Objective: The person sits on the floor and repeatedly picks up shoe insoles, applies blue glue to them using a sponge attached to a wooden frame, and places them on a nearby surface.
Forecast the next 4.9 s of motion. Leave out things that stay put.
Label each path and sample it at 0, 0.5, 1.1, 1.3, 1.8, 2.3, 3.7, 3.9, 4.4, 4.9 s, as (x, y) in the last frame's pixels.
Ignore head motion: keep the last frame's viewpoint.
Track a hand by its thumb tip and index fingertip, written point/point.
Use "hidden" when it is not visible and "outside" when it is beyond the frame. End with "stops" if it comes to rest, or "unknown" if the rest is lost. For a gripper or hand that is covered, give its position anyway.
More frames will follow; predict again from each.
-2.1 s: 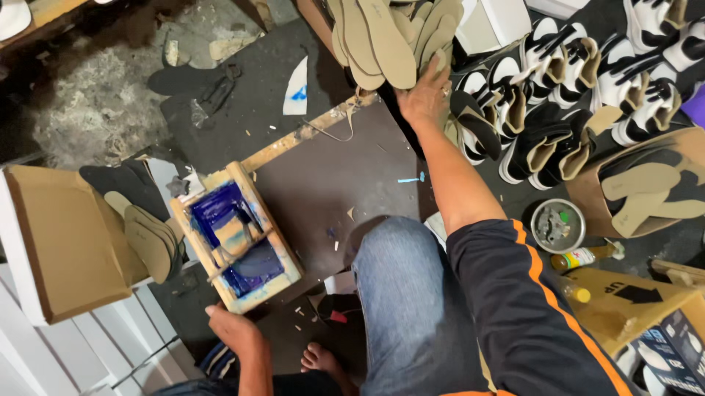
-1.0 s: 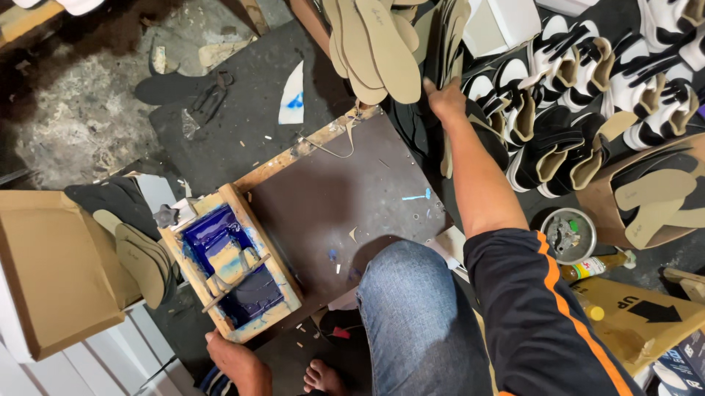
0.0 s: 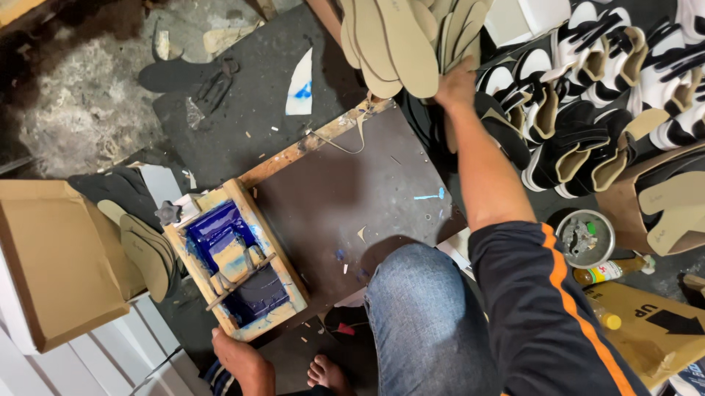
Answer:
wooden screen frame with blue ink: (233, 260) (233, 261) (234, 254) (235, 253) (233, 259) (224, 275) (219, 273) (216, 284) (201, 322) (212, 334)
bunch of black-and-tan insoles: (460, 44) (472, 61) (548, 159) (534, 228) outside (350, 260) outside stops
tan insole with black backing: hidden hidden hidden hidden hidden hidden (335, 173) (356, 206) (325, 236) (295, 273)
left hand: (214, 333)/(225, 329) (216, 332)/(213, 333) (213, 333)/(231, 322) (210, 324)/(229, 322) (214, 329)/(228, 326) (201, 348)/(219, 339) (222, 338)/(224, 337) (210, 351)/(212, 345) (188, 377)/(194, 354) (182, 376)/(189, 355)
right hand: (425, 68)/(472, 56) (479, 87)/(487, 78) (539, 136)/(559, 114) (508, 186)/(517, 150) (470, 241)/(463, 183) (412, 214)/(426, 190) (368, 151)/(363, 143) (377, 204)/(367, 215) (347, 235)/(332, 220) (315, 289)/(295, 248)

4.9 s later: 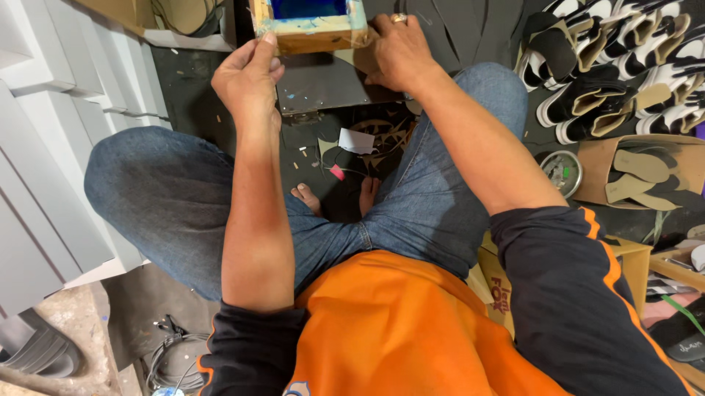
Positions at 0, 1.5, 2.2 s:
wooden screen frame with blue ink: (308, 17) (313, 35) (313, 36)
tan insole with black backing: (357, 57) hidden (313, 60)

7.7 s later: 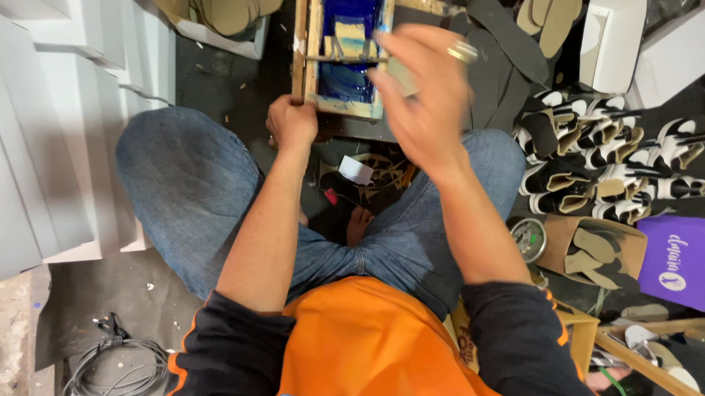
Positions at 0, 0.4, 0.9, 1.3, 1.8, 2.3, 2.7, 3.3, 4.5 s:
wooden screen frame with blue ink: (347, 55) (346, 46) (347, 47) (346, 50) (345, 52) (344, 47) (352, 42) (360, 32) (352, 33)
small wooden squeegee with crossbar: (349, 43) (346, 36) (340, 66) (347, 75) (367, 78) (344, 37) (358, 26) stops
tan insole with black backing: (401, 77) (401, 77) (401, 77) (401, 77) (401, 77) (401, 77) (400, 81) (419, 103) (600, 48)
left hand: (311, 102)/(307, 101) (312, 102)/(307, 100) (313, 102)/(309, 100) (314, 102)/(309, 101) (311, 103)/(307, 100) (312, 101)/(296, 98) (312, 79)/(299, 77) (315, 75)/(299, 71) (307, 80)/(295, 77)
right hand: (391, 91)/(393, 65) (359, 49)/(348, 31) (348, 45)/(333, 55) (345, 54)/(333, 66) (373, 55)/(362, 70) (357, 51)/(348, 18) (418, 84)/(409, 51) (421, 93)/(420, 93) (496, 81)/(483, 71)

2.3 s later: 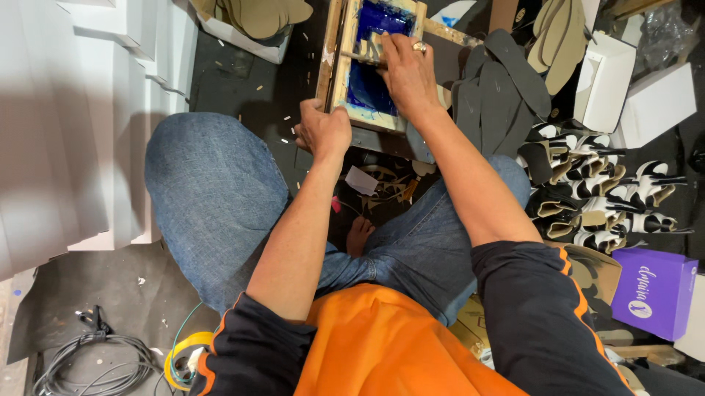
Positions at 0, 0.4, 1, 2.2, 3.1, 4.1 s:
wooden screen frame with blue ink: (377, 61) (388, 57) (394, 48) (384, 47) (387, 55) (392, 50)
small wooden squeegee with crossbar: (376, 51) (393, 43) stops
tan insole with black backing: (443, 97) (434, 100) (454, 122) (655, 98) hidden hidden
left hand: (340, 108)/(324, 104) (347, 88)/(332, 85) (348, 84)/(330, 79) (336, 87)/(324, 83) (339, 101)/(331, 95) (341, 95)/(329, 92)
right hand: (386, 65)/(383, 34) (437, 102)/(432, 70) (442, 111)/(440, 111) (524, 109)/(513, 99) (438, 51)/(437, 38) (525, 57)/(531, 54)

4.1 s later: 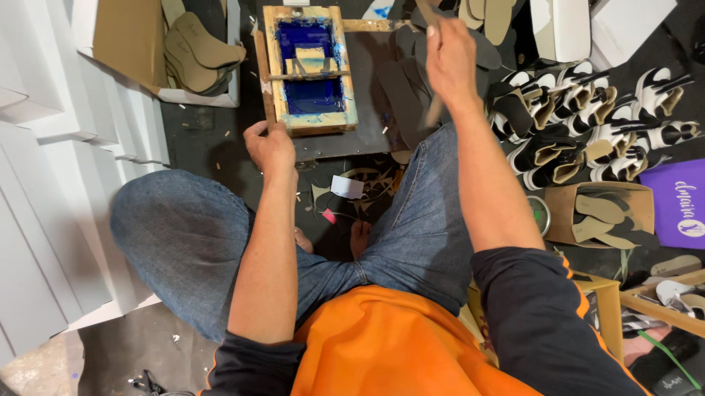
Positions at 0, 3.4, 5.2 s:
wooden screen frame with blue ink: (310, 68) (313, 99) (307, 101)
small wooden squeegee with crossbar: (310, 63) (301, 73) (301, 80)
tan insole with black backing: (434, 57) (353, 115) (353, 115)
left hand: (278, 124)/(268, 124) (291, 142)/(285, 141) (288, 144)/(282, 137)
right hand: (429, 32)/(436, 27) (324, 78)/(318, 66) (315, 86)/(299, 67)

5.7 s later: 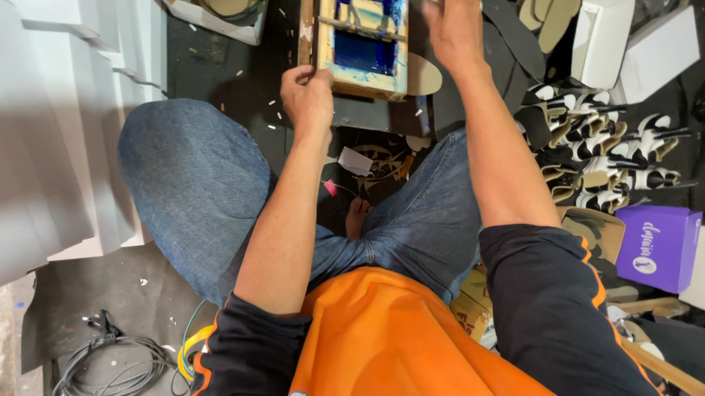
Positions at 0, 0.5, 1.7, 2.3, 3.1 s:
tan insole with black backing: (421, 76) (435, 80) hidden hidden hidden
tan insole with black backing: hidden hidden hidden (487, 63) (522, 47)
right hand: (427, 30)/(437, 6) (446, 79)/(442, 76) (396, 12)/outside (470, 84)/(494, 62) (534, 54)/(534, 57)

